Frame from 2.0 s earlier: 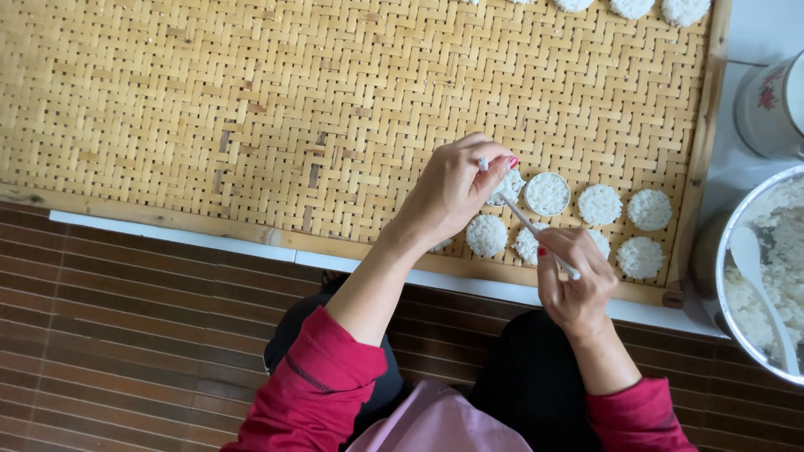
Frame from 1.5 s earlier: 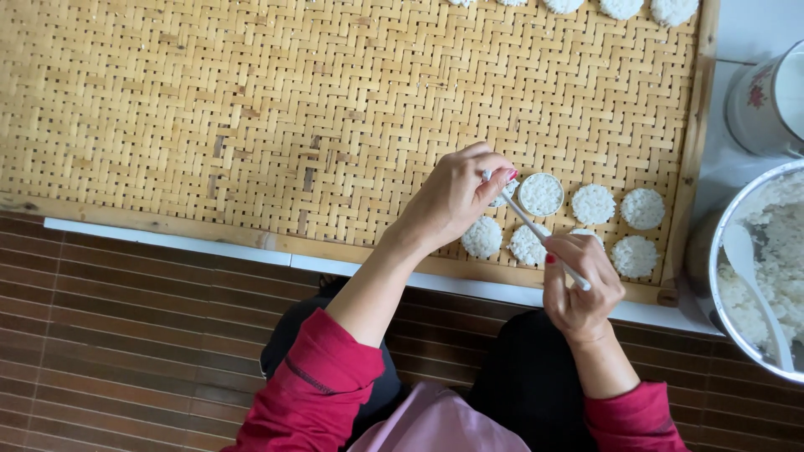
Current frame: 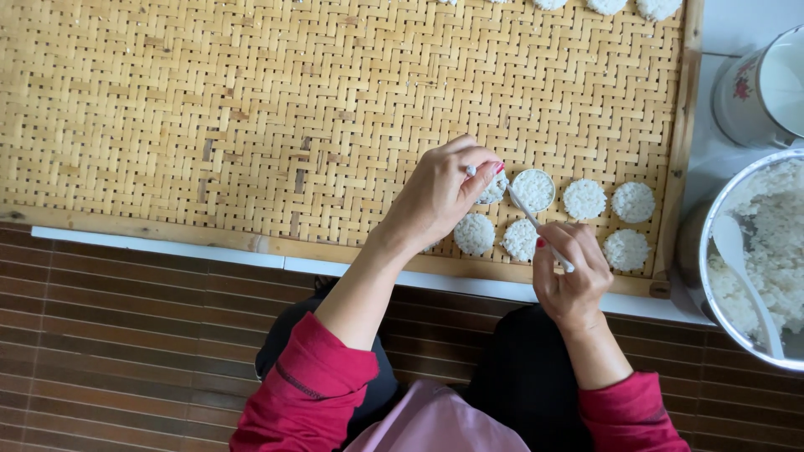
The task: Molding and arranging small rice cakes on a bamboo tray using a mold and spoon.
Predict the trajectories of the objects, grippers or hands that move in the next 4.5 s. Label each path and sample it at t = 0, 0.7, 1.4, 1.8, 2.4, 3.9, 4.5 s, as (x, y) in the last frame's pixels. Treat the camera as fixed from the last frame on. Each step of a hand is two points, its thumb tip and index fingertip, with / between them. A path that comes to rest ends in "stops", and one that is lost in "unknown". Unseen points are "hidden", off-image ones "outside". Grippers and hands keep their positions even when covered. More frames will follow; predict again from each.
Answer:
white chopstick: (539, 229) (530, 225) (524, 224) (517, 220) (511, 221) (516, 238) (513, 224)
right hand: (550, 234)/(540, 231) (539, 234)/(529, 228) (532, 234)/(523, 228) (527, 232)/(518, 225) (514, 226)/(507, 220) (527, 247)/(516, 241) (523, 233)/(514, 226)

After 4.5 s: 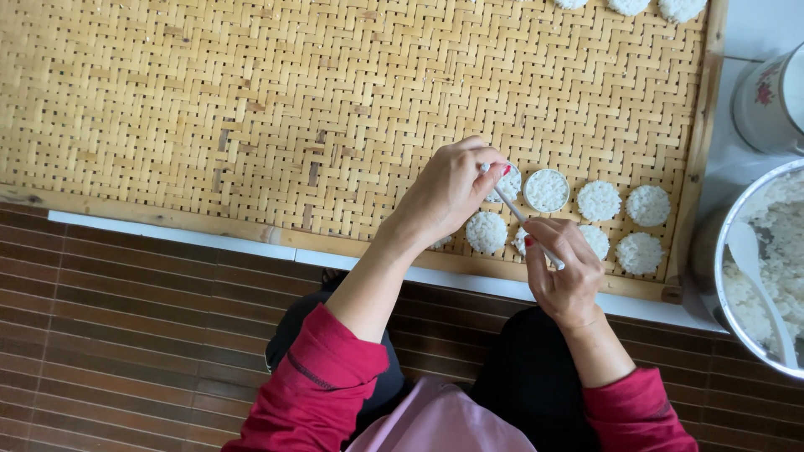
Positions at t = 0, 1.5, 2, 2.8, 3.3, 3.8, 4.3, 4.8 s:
white chopstick: (525, 225) (537, 215) (546, 230) (536, 238) (540, 244) (533, 239) (549, 243) (551, 244)
right hand: (534, 234)/(526, 227) (547, 225)/(537, 218) (555, 239)/(545, 234) (551, 246)/(539, 243) (551, 252)/(540, 248) (547, 250)/(537, 247) (556, 253)/(549, 248) (557, 253)/(546, 248)

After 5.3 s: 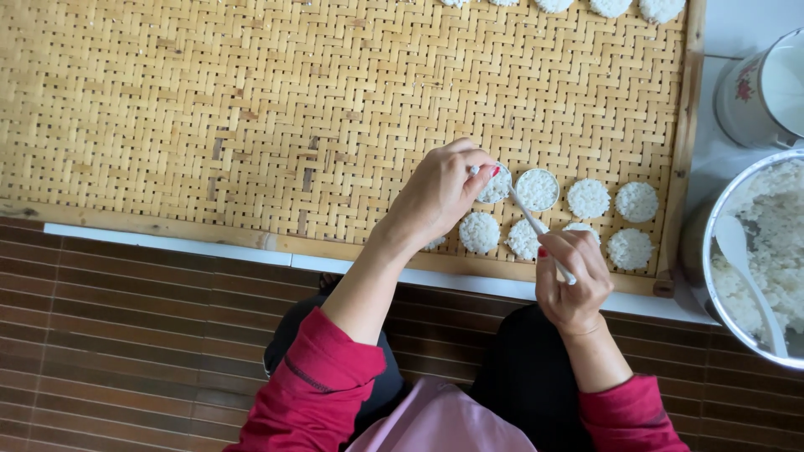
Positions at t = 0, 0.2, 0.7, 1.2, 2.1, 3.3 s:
white chopstick: (540, 234) (535, 235) (544, 243) (532, 233) (542, 227) (519, 223)
right hand: (549, 243)/(538, 238) (544, 243)/(533, 240) (554, 249)/(545, 245) (541, 244)/(531, 240) (549, 236)/(539, 230) (530, 234)/(519, 229)

